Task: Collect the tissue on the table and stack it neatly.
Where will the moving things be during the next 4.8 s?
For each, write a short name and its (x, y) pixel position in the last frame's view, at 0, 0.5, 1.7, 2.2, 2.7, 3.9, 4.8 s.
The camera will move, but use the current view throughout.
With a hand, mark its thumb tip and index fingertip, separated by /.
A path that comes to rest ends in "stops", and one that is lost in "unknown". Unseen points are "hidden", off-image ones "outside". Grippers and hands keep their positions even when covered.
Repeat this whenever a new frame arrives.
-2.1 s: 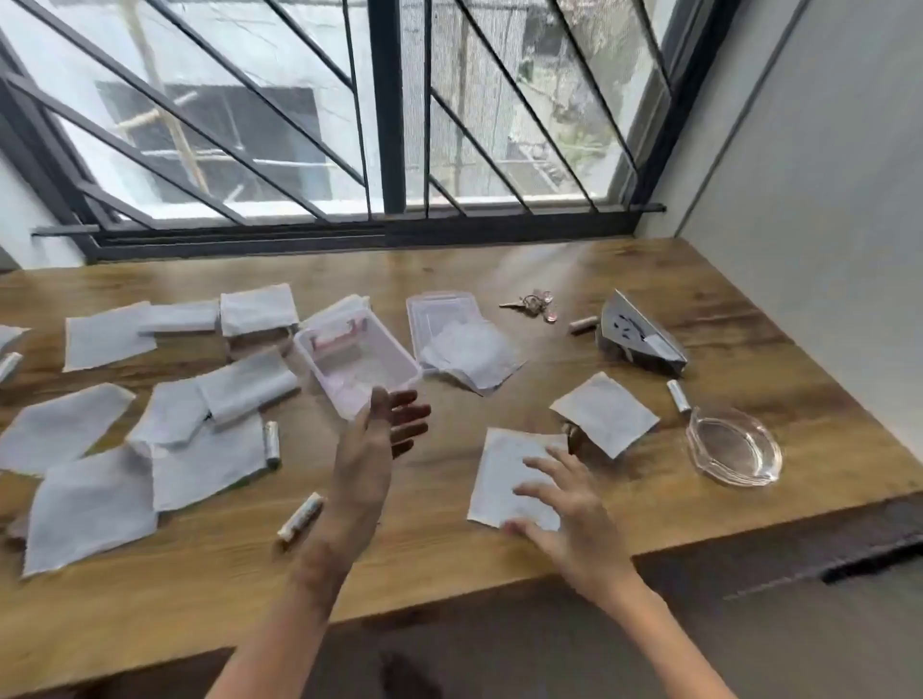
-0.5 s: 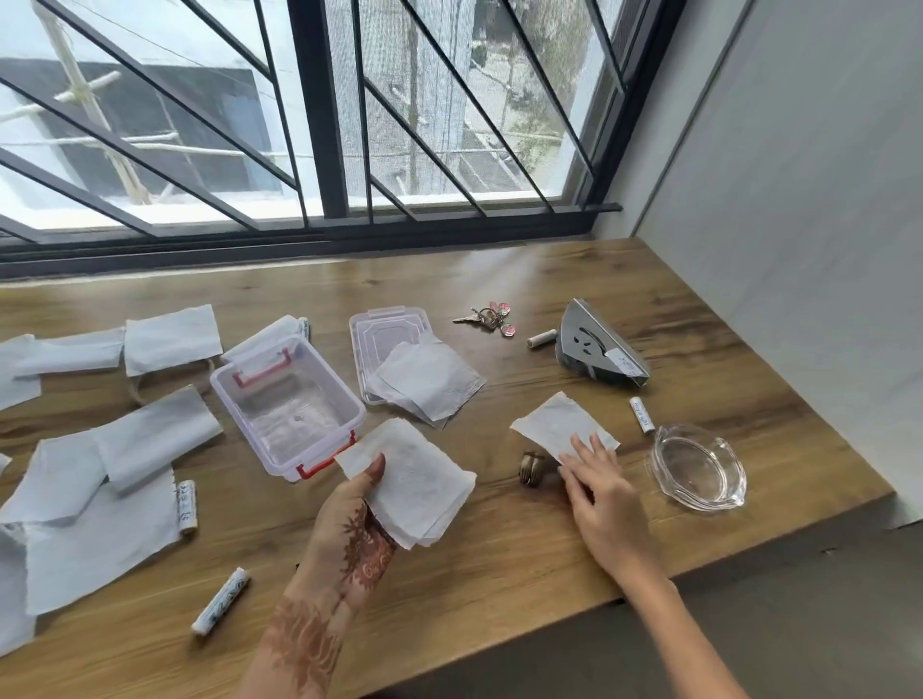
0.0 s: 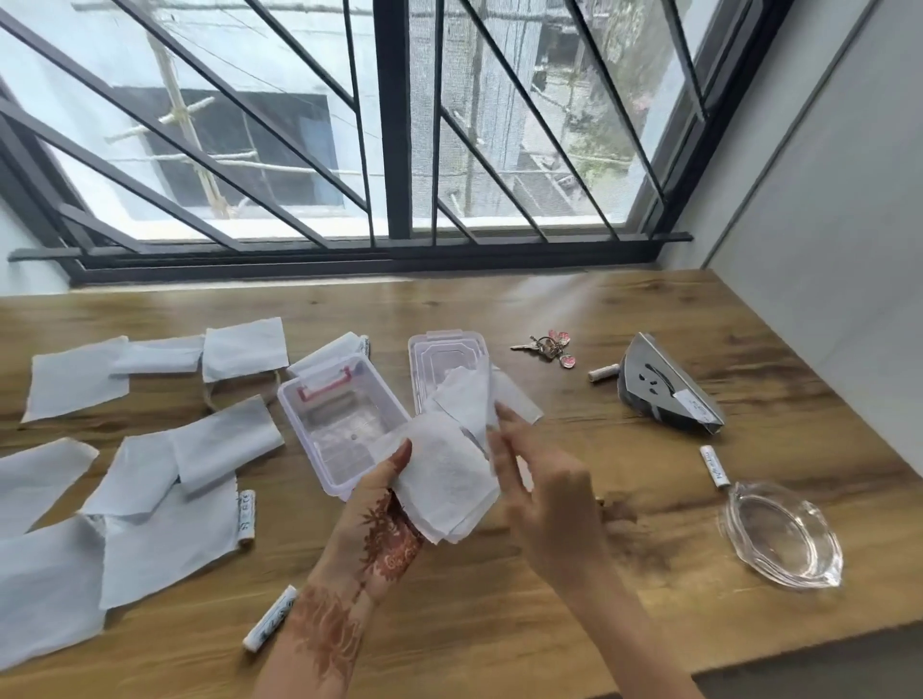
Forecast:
stack of white tissues: (440, 478) (399, 451) (375, 448) (313, 463) (247, 480) (187, 519) (128, 580)
white tissue sheet: (459, 389) (459, 389) (475, 373) (335, 418) hidden hidden hidden
folded white tissue sheet: (226, 442) (226, 442) (226, 442) (226, 442) (226, 442) (140, 432) hidden
left hand: (413, 437)/(442, 436) (386, 418)/(407, 418) (349, 423)/(371, 410) unknown
right hand: (491, 437)/(486, 415) (425, 426)/(432, 409) (477, 344)/(488, 315) (333, 409)/(338, 384) (250, 402)/(236, 390) (174, 411)/(170, 407) (111, 512)/(113, 498)

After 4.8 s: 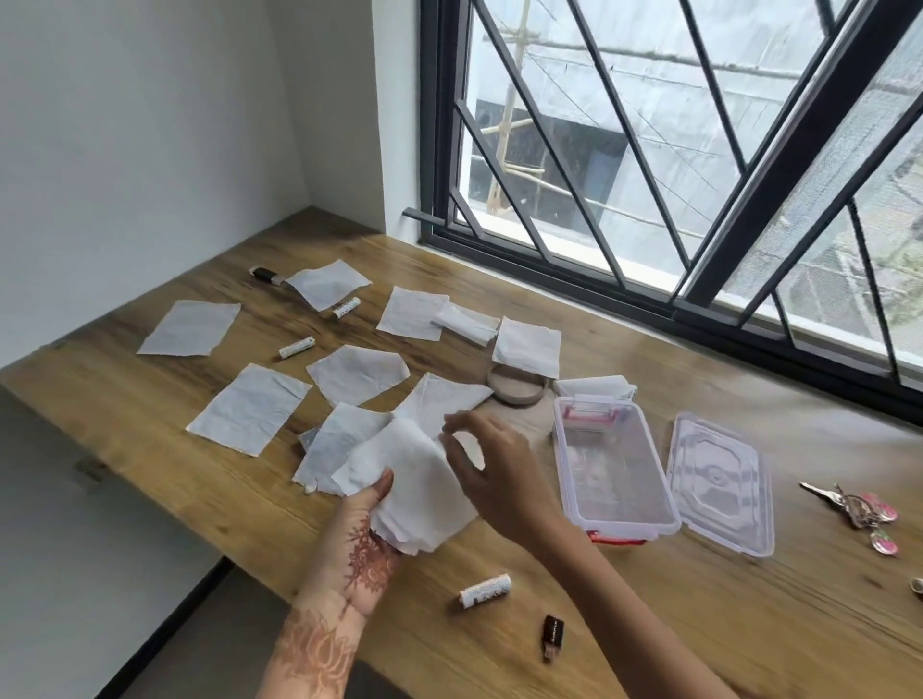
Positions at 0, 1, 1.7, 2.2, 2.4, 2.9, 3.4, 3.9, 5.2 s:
stack of white tissues: (408, 486) (386, 474) (368, 485) (353, 494) (339, 475) (318, 423) (353, 401) (343, 387) (392, 370)
white tissue sheet: (440, 399) (431, 379) (411, 444) hidden hidden hidden hidden hidden hidden
white tissue sheet: (447, 462) (447, 462) (447, 462) (447, 462) (447, 462) (412, 441) (364, 323) (300, 342) hidden
white tissue sheet: (526, 347) (526, 347) (526, 347) (526, 347) (526, 347) (526, 347) (526, 347) (526, 347) (508, 328)
left hand: (400, 470)/(426, 474) (375, 456)/(387, 460) unknown
right hand: (441, 437)/(440, 426) (451, 352)/(454, 356) (394, 494)/(387, 492) (419, 470)/(432, 459) (461, 455)/(480, 447) (473, 437)/(475, 442) (440, 338)/(444, 337) (325, 363)/(336, 347) (502, 332)/(510, 337)

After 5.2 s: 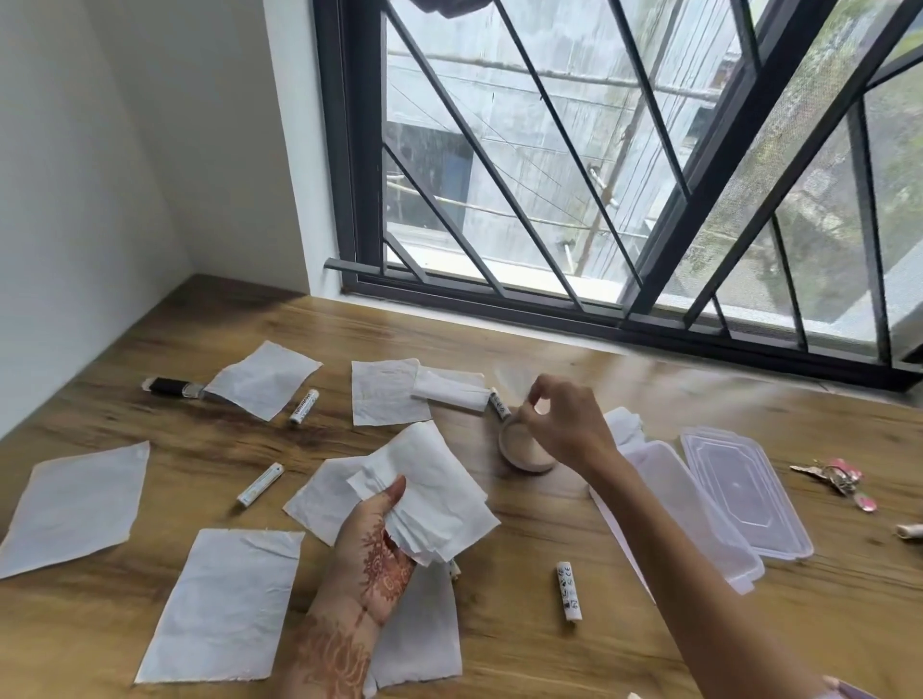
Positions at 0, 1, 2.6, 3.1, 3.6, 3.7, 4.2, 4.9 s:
stack of white tissues: (427, 493) (441, 494) (445, 481) (444, 521) (391, 503) (386, 501) (380, 488) (378, 490)
folded white tissue sheet: (623, 427) (623, 427) (576, 399) (440, 503) hidden hidden hidden hidden
left hand: (412, 471)/(432, 477) (426, 472)/(446, 469) (424, 461)/(442, 466) (402, 452)/(455, 459) (375, 479)/(399, 477) (369, 475)/(391, 473) (365, 464)/(384, 463) (360, 465)/(380, 462)
right hand: (522, 403)/(529, 405) (530, 414)/(529, 404) (554, 369)/(565, 372) (402, 441)/(420, 439) (455, 389)/(458, 394) (477, 378)/(478, 381) (467, 395)/(468, 380) (465, 399)/(475, 396)

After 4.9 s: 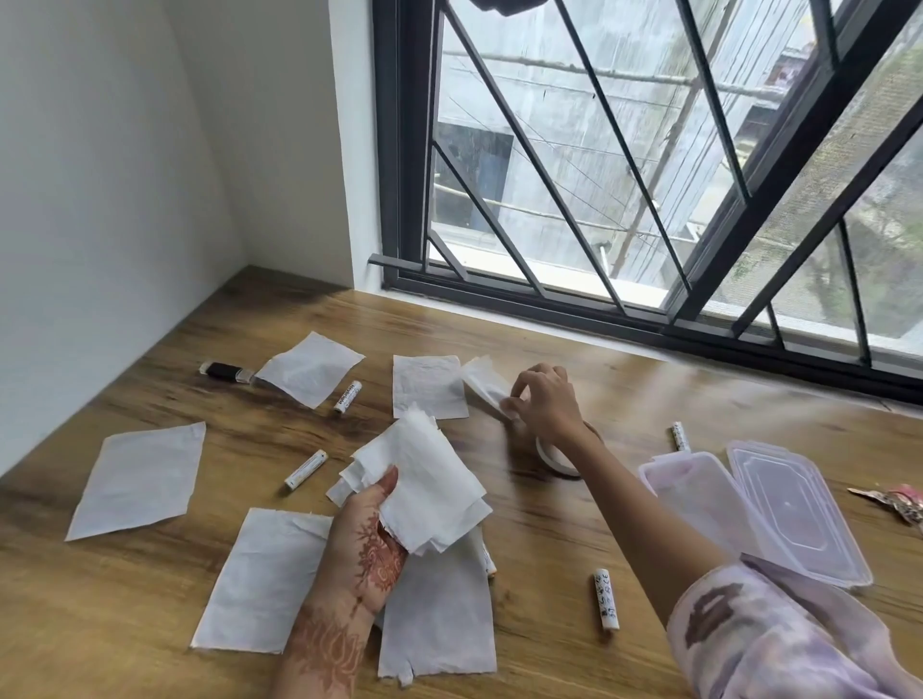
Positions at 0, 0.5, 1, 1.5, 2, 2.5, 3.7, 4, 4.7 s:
stack of white tissues: (421, 483) (425, 485) (426, 490) (437, 487) (404, 490) (392, 480) (353, 523) (343, 530) (350, 543)
folded white tissue sheet: (487, 385) (494, 386) (497, 427) (442, 475) hidden hidden hidden hidden hidden
white tissue sheet: (437, 608) (437, 608) (437, 608) (437, 608) (437, 608) (437, 608) (437, 608) (440, 599) (508, 479)
left hand: (405, 458)/(425, 455) (408, 463)/(421, 455) (414, 467)/(431, 461) (391, 453)/(438, 465) (388, 470)/(408, 463) (378, 464)/(395, 456) (342, 506)/(352, 493) (329, 513)/(332, 503) (330, 529)/(337, 515)
right hand: (504, 398)/(514, 396) (511, 403)/(523, 391) (516, 412)/(517, 394) (402, 532)/(400, 526) (457, 418)/(454, 414) (466, 411)/(463, 408) (496, 522)/(491, 518) (464, 535)/(475, 540) (543, 443)/(542, 452)

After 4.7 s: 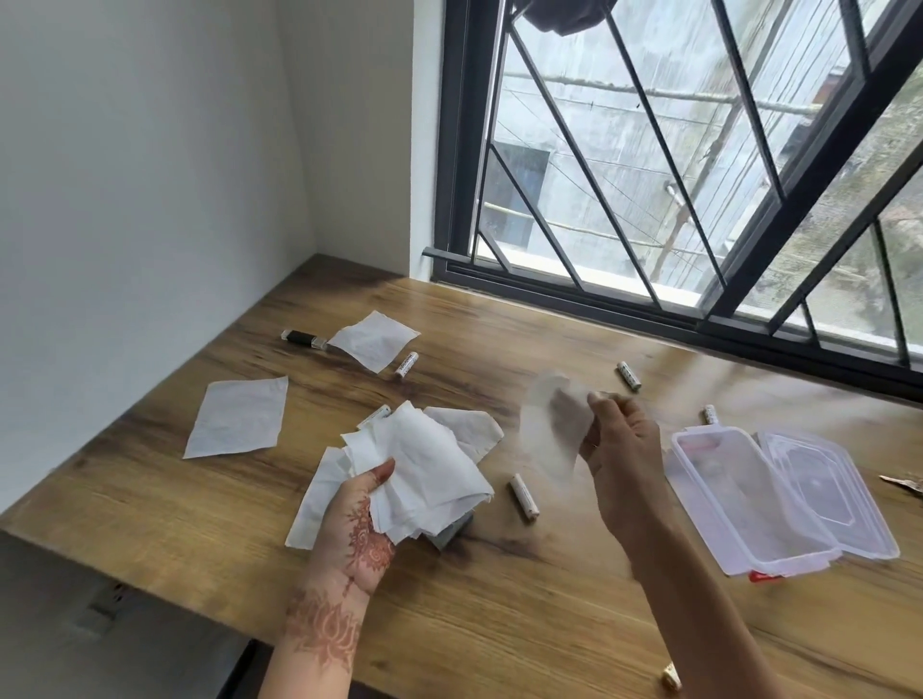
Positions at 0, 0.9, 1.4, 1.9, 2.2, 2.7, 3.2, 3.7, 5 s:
stack of white tissues: (418, 470) (396, 480) (381, 487) (379, 489) (366, 476) (304, 490) (275, 496) (293, 493) (273, 410)
white tissue sheet: (473, 429) (473, 429) (449, 439) (460, 390) (354, 471) hidden hidden hidden hidden
white tissue sheet: (316, 497) (316, 497) (316, 497) (316, 497) (316, 497) (316, 497) (365, 505) (391, 417) hidden
left hand: (403, 456)/(407, 447) (377, 456)/(388, 453) (358, 466)/(364, 464) (354, 466)/(360, 453) (339, 463)/(376, 451) (296, 474)/(288, 450) (262, 481)/(250, 464) (274, 477)/(277, 464) (252, 391)/(254, 382)
right hand: (588, 393)/(587, 398) (441, 440)/(445, 424) (483, 420)/(489, 423) (451, 401)/(459, 405) (344, 498)/(346, 491) (394, 431)/(387, 427) (386, 459)/(391, 449) (407, 395)/(409, 401) (413, 321)/(419, 334)

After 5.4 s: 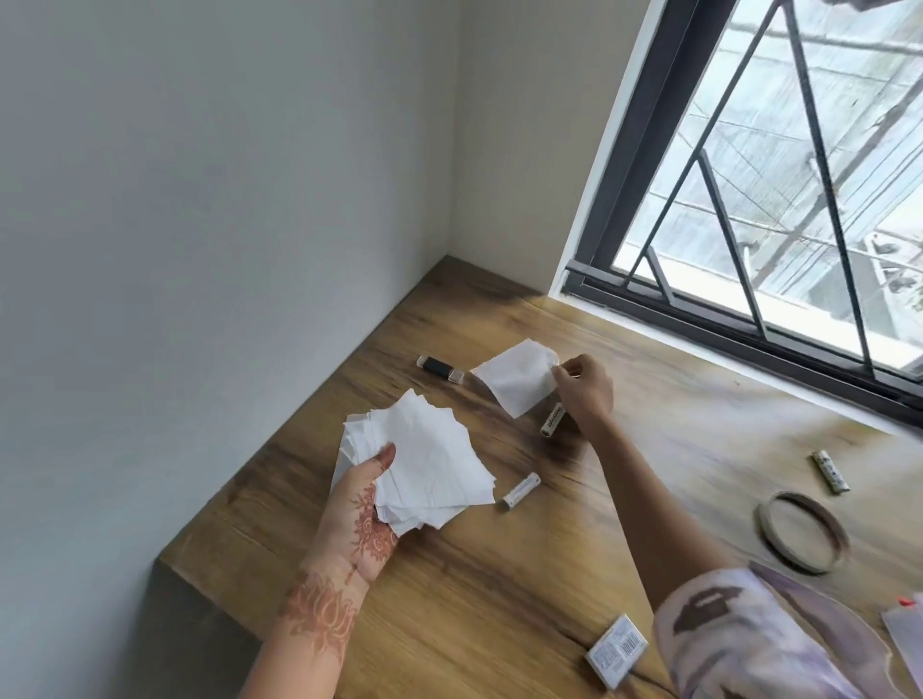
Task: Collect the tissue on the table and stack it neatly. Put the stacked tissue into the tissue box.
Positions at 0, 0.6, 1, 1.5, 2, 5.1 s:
stack of white tissues: (421, 461) (407, 470) (398, 469) (314, 497) (313, 504) outside
white tissue sheet: (516, 376) (472, 431) hidden hidden hidden hidden
white tissue sheet: (348, 450) (348, 450) (372, 446) (401, 441) (405, 427) hidden
left hand: (405, 443)/(408, 431) (398, 442)/(419, 432) (374, 454)/(405, 463) (296, 476)/(315, 484) (288, 486)/(302, 490) outside
right hand: (559, 366)/(561, 368) (435, 455)/(440, 445) (364, 510)/(368, 510) (420, 417)/(429, 408) (434, 409)/(438, 415) outside

